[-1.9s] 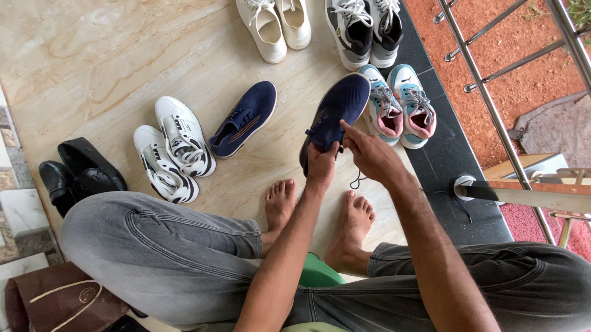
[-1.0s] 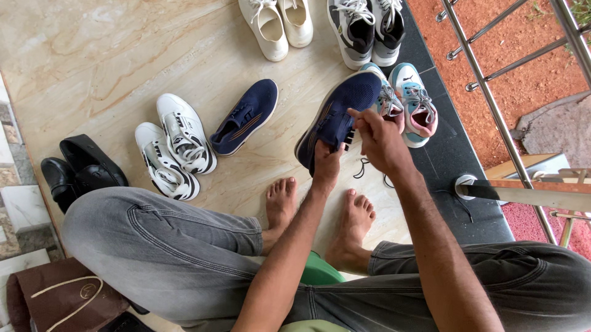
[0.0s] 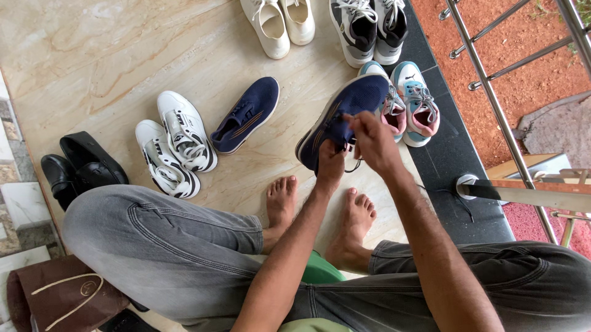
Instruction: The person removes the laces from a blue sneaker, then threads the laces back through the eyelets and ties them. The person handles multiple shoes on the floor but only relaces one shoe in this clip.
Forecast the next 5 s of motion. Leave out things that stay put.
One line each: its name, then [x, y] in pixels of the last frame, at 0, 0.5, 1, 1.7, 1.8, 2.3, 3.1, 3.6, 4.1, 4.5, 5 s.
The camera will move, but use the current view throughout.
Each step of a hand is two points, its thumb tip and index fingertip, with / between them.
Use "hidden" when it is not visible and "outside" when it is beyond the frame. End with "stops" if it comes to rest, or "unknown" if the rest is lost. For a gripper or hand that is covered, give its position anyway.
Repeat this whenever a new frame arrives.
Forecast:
navy blue sneaker: [340, 118] [336, 117] [340, 117] [344, 123] [346, 125] [350, 126] [329, 129] [327, 138] [336, 144] [317, 142] [317, 145]
dark navy shoelace: [356, 166] [354, 173] [357, 167] [360, 157] [361, 156] [365, 157] [383, 174] [384, 178] [384, 178] [381, 186] [380, 187]
left hand: [348, 147]/[347, 148] [346, 149]/[345, 157] [347, 146]/[345, 148] [345, 158]/[352, 154] [346, 160]/[353, 155] [349, 158]/[355, 154] [328, 140]/[326, 132] [328, 153]/[326, 145] [325, 140]/[325, 140] [310, 123]/[311, 137] [328, 154]/[310, 139]
right hand: [353, 122]/[351, 132] [343, 129]/[343, 137] [354, 119]/[352, 128] [354, 125]/[380, 122] [355, 126]/[380, 121] [368, 124]/[380, 118] [375, 133]/[376, 134] [378, 136]/[381, 138] [374, 131]/[374, 136] [357, 153]/[360, 157] [355, 158]/[359, 162]

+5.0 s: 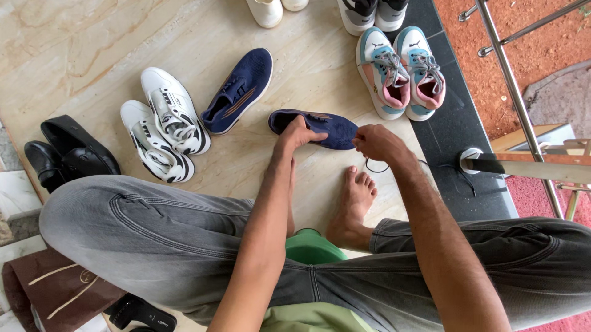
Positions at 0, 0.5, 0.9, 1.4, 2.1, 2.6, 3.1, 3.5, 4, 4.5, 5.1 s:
navy blue sneaker: [314, 128] [314, 130] [314, 130] [313, 132] [317, 132] [316, 133] [315, 131] [330, 133] stops
dark navy shoelace: [380, 171] [380, 169] [380, 168] [379, 168] [415, 158] [401, 160] [408, 160] [384, 141] [376, 98] [330, 162] [341, 147]
left hand: [326, 137]/[306, 122] [320, 140]/[307, 119] [317, 138]/[304, 117] [315, 137]/[304, 122] [318, 138]/[305, 123] [319, 139]/[308, 125] [316, 136]/[310, 129] [353, 116]/[356, 116] [285, 113]/[283, 123] [326, 136]/[327, 135] [321, 166]/[319, 172]
right hand: [354, 141]/[358, 146] [353, 141]/[356, 145] [351, 146]/[355, 148] [356, 144]/[354, 144] [355, 134]/[354, 130] [340, 142]/[339, 139] [343, 132]/[344, 132] [352, 92]/[353, 90] [493, 77]/[487, 82] [342, 150]/[338, 155] [388, 113]/[387, 108]

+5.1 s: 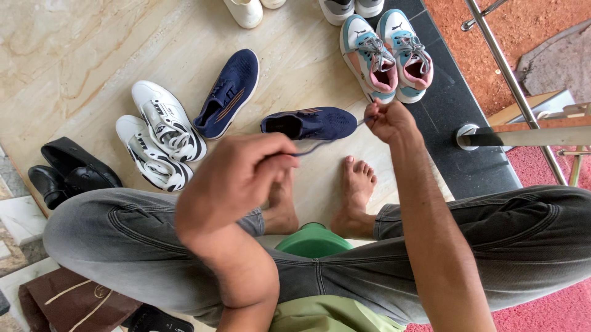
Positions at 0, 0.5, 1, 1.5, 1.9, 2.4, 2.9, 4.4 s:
dark navy shoelace: [328, 140] [332, 143] [341, 160] [341, 164] [342, 163] [327, 143] [335, 114] [392, 166]
left hand: [296, 157]/[297, 163] [270, 201]/[268, 198] [285, 237]/[290, 229] [273, 221]/[294, 222] [277, 217]/[297, 222] [262, 190]/[257, 183] [253, 140]/[247, 129] [313, 118]/[297, 126]
right hand: [377, 102]/[375, 98] [395, 89]/[390, 82] [404, 85]/[402, 78] [401, 83]/[398, 76] [402, 81]/[399, 75] [413, 93]/[408, 87] [422, 91]/[422, 84] [379, 120]/[379, 118]

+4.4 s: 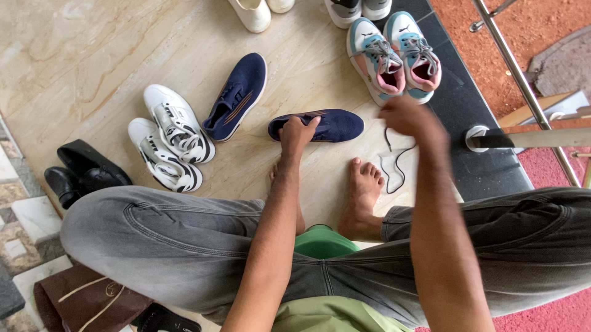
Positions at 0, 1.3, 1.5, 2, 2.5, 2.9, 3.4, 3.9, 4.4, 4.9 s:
dark navy shoelace: [397, 164] [404, 143] [404, 142] [405, 142] [405, 142] [406, 143] [404, 142] stops
left hand: [317, 118]/[301, 126] [306, 118]/[307, 116] [307, 119]/[308, 117] [317, 115]/[315, 116] [322, 128]/[312, 127] [322, 130]/[312, 125] [319, 130]/[309, 123] [319, 130]/[312, 123] [319, 129]/[310, 122] [319, 124]/[313, 119]
right hand: [382, 118]/[383, 116] [327, 123]/[330, 134] [327, 123]/[331, 133] [328, 123]/[328, 134] [330, 129]/[329, 136] [328, 126]/[331, 137] [342, 126]/[337, 128] [338, 129]/[337, 125] [335, 131]/[336, 127] [325, 133]/[324, 136]

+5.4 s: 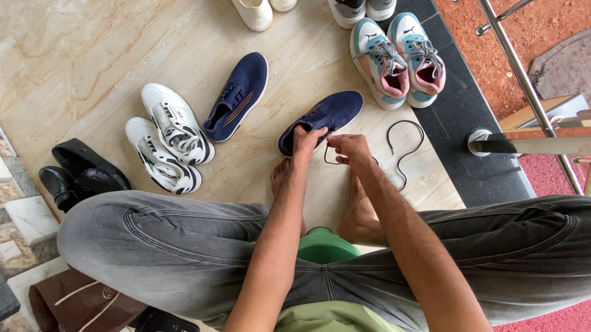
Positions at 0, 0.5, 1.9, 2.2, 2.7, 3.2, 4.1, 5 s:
navy blue sneaker: [321, 121] [322, 121] [327, 127] [329, 131] [335, 137] [340, 137] [356, 139] [356, 139]
dark navy shoelace: [411, 151] [411, 152] [411, 153] [406, 154] [358, 133] [372, 134] [374, 131] [384, 116]
left hand: [326, 129]/[321, 125] [327, 131]/[322, 126] [331, 141]/[323, 131] [331, 144]/[320, 131] [324, 147]/[313, 132] [322, 146]/[311, 134] [351, 165]/[343, 161] [378, 165]/[368, 161]
right hand: [330, 138]/[330, 142] [332, 133]/[334, 138] [351, 125]/[352, 129] [371, 110]/[369, 114] [422, 90]/[419, 90] [508, 84]/[504, 80] [470, 61]/[463, 63] [448, 52]/[441, 57]

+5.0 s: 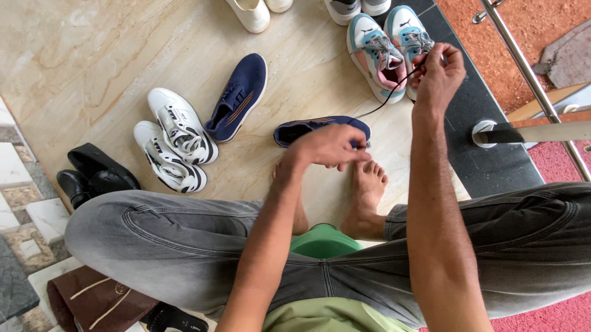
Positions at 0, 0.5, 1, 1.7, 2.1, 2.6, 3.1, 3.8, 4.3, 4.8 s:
dark navy shoelace: [374, 111] [373, 103] [354, 115] [353, 115] [351, 116] [350, 105] [340, 134] [319, 199] stops
left hand: [366, 160]/[358, 156] [360, 117]/[361, 117] [336, 84]/[341, 81] [328, 82]/[338, 81] [325, 81]/[337, 83] [338, 97]/[348, 100] [332, 196]/[333, 197] [328, 122]/[327, 113] [323, 128]/[324, 122] [309, 129]/[305, 132]
right hand: [437, 43]/[430, 49] [443, 34]/[434, 40] [423, 25]/[417, 31] [440, 12]/[425, 22] [435, 8]/[425, 23] [367, 61]/[372, 55] outside/[464, 7] [354, 115]/[354, 110] [339, 124]/[339, 121] [341, 122]/[341, 119]

